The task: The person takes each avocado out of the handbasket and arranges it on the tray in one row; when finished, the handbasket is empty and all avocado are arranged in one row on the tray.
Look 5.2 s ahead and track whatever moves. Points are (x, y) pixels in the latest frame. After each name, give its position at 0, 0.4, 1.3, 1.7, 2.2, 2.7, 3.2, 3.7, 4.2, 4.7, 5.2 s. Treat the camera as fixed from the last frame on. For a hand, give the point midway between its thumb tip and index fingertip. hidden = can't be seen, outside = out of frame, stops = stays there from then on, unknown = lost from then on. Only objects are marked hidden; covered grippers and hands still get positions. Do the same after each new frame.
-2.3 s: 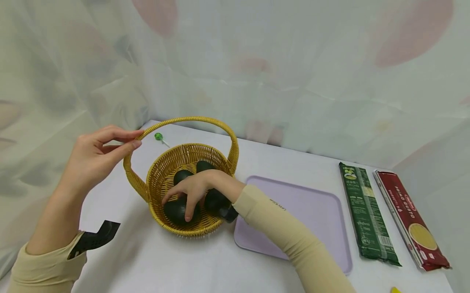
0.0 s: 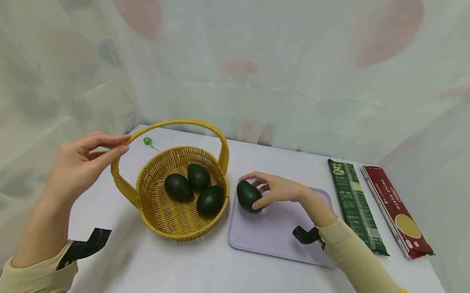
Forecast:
dark green avocado: (210, 201) (210, 201) (210, 201) (210, 201) (210, 201) (210, 201) (210, 201) (210, 201) (207, 203) (195, 213) (187, 216)
right hand: (242, 193) (244, 195) (243, 194) (243, 194) (243, 190) (244, 190) (245, 187) (221, 188) (202, 196) (188, 206) (179, 205)

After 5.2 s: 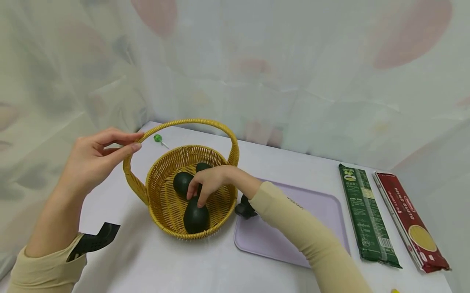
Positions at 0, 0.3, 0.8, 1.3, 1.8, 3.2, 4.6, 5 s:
dark green avocado: (196, 216) (194, 216) (193, 216) (195, 215) (203, 208) (267, 200) (274, 205) (274, 203)
right hand: (187, 204) (182, 206) (179, 213) (182, 219) (188, 211) (260, 198) (271, 197) (273, 194)

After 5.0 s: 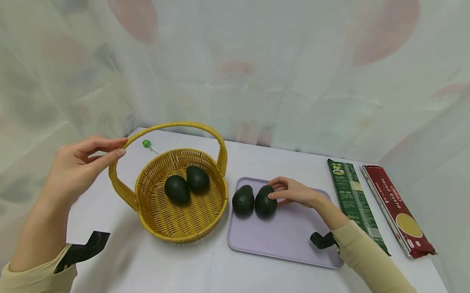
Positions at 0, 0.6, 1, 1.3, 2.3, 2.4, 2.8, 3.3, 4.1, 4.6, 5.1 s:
right hand: (264, 192) (263, 193) (264, 193) (265, 193) (264, 194) (265, 194) (266, 201) (264, 199) (265, 199) (268, 188) (251, 179)

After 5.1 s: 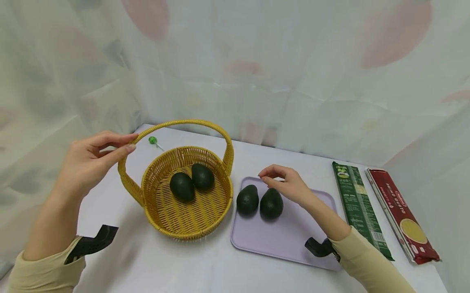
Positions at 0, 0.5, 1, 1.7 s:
right hand: (256, 179) (231, 179) (206, 183) unknown

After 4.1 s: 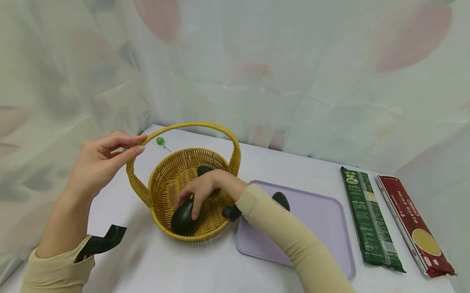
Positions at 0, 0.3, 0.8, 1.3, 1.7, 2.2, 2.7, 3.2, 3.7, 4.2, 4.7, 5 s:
dark green avocado: (185, 218) (187, 218) (188, 219) (194, 211) (208, 201) (234, 195) (262, 195) (286, 198) (304, 206) (304, 211) stops
right hand: (177, 216) (177, 218) (180, 218) (185, 211) (198, 202) (225, 196) (255, 193) (280, 197) (297, 203) stops

